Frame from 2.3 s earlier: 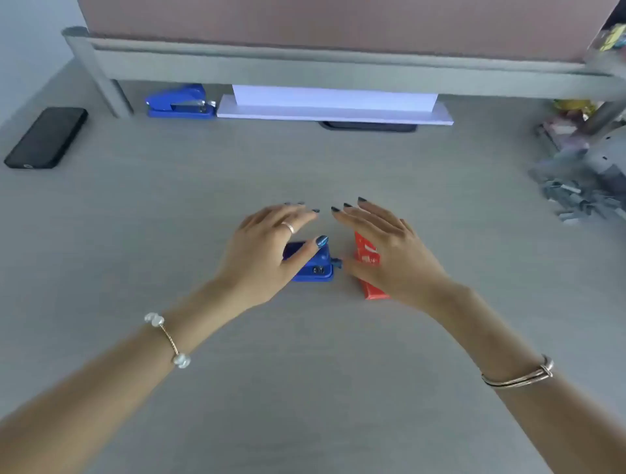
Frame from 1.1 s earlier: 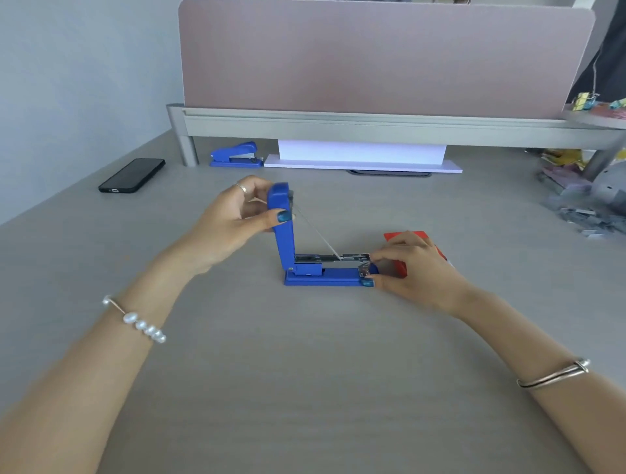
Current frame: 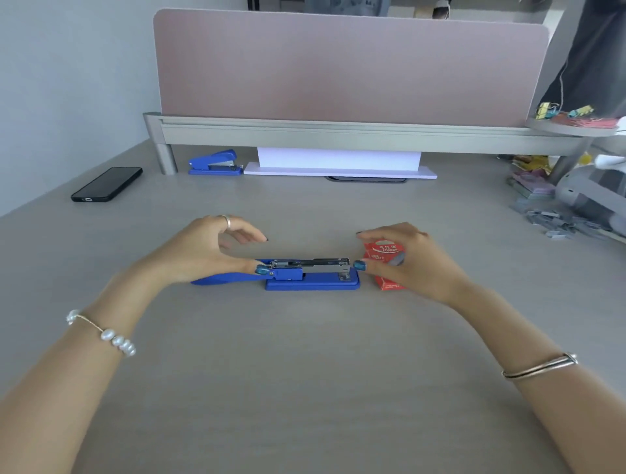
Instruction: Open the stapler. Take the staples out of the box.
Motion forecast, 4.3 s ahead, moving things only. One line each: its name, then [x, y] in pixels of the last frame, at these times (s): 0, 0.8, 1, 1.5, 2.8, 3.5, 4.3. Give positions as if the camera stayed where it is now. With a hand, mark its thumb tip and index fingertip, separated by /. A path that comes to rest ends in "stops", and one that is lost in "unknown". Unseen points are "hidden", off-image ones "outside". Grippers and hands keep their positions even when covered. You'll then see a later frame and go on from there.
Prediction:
red staple box: [388, 262] [397, 256] [396, 256] [404, 255] [402, 259] [404, 259] [404, 268]
left hand: [267, 270]/[267, 244] [374, 266]/[378, 234] [376, 269]/[377, 243] [381, 261]/[387, 245] [391, 268]/[373, 271] [391, 252]/[395, 255] [374, 259]/[414, 257]
right hand: [360, 262]/[356, 233] [389, 284]/[384, 257] [393, 280]/[387, 257] [411, 269]/[404, 254] [405, 273]/[402, 259] stops

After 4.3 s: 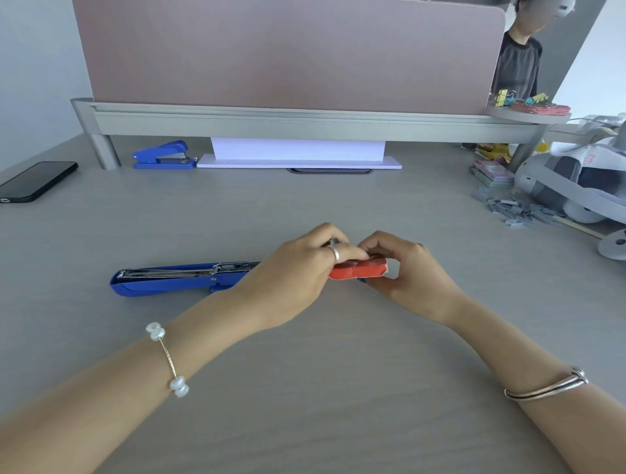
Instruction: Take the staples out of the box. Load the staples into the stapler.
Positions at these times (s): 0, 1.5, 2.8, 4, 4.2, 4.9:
blue stapler: [231, 276] [231, 276] [231, 276] [246, 281] stops
silver strip of staples: hidden hidden [279, 236] [276, 262] [281, 262] [285, 262]
left hand: [325, 259]/[368, 255] [357, 271]/[356, 253] [265, 229]/[273, 222] [230, 294]/[229, 267] [200, 305]/[200, 258] [199, 243]/[194, 176]
right hand: [362, 276]/[358, 261] [357, 277]/[355, 264] [298, 243]/[284, 238] [298, 270]/[285, 265] [302, 270]/[291, 266] [302, 261]/[297, 244]

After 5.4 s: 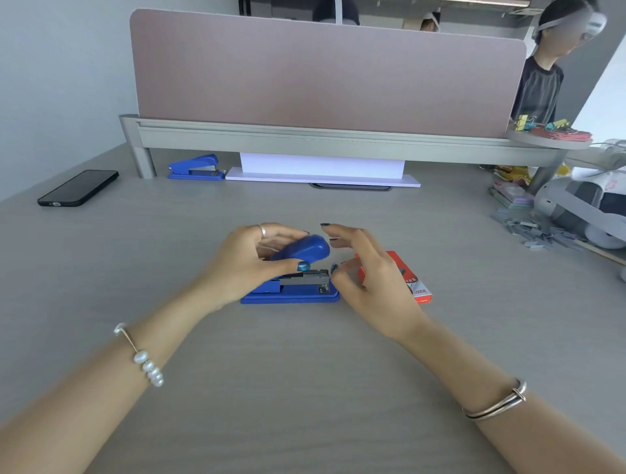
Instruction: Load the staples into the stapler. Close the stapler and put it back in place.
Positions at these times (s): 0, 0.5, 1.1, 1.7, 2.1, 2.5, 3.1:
blue stapler: [291, 279] [294, 281] [293, 281] [293, 282] [300, 225] [310, 181] [311, 190]
red staple box: [403, 277] [403, 277] [403, 277] [383, 289] [374, 208] [367, 164] [360, 181]
left hand: [305, 267]/[312, 237] [306, 280]/[323, 255] [303, 278]/[316, 252] [294, 285]/[300, 267] [300, 226]/[306, 211] [310, 182]/[312, 173] [313, 188]/[314, 181]
right hand: [337, 267]/[322, 229] [345, 275]/[316, 261] [355, 263]/[347, 230] [387, 319]/[375, 290] [377, 237]/[372, 217] [366, 187]/[365, 175] [355, 208]/[355, 194]

